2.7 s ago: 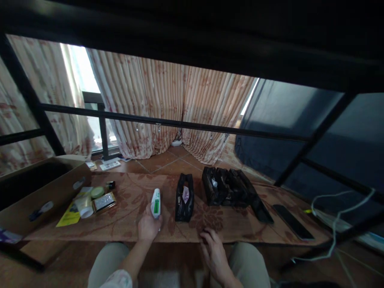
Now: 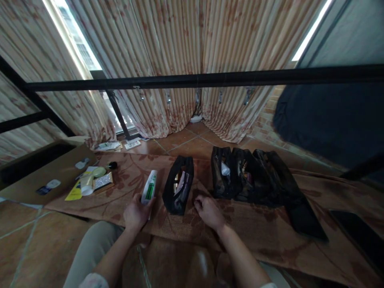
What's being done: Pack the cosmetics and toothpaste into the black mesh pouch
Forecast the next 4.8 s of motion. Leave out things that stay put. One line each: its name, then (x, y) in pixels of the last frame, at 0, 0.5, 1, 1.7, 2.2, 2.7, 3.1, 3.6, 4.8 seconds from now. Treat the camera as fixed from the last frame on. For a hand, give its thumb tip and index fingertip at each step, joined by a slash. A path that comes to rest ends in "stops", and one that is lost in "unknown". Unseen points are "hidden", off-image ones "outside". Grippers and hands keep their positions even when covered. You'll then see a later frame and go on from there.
white and green toothpaste tube: (149, 189) (154, 194) (162, 190) (160, 186) (161, 185) (158, 182) (157, 182) (159, 184) (156, 183)
left hand: (153, 197)/(144, 201) (151, 213)/(152, 200) (165, 208)/(158, 198) (157, 198)/(151, 192) (159, 192)/(153, 189) (158, 193)/(150, 191) (157, 193)/(150, 191) (159, 193)/(152, 192) (156, 192)/(151, 185)

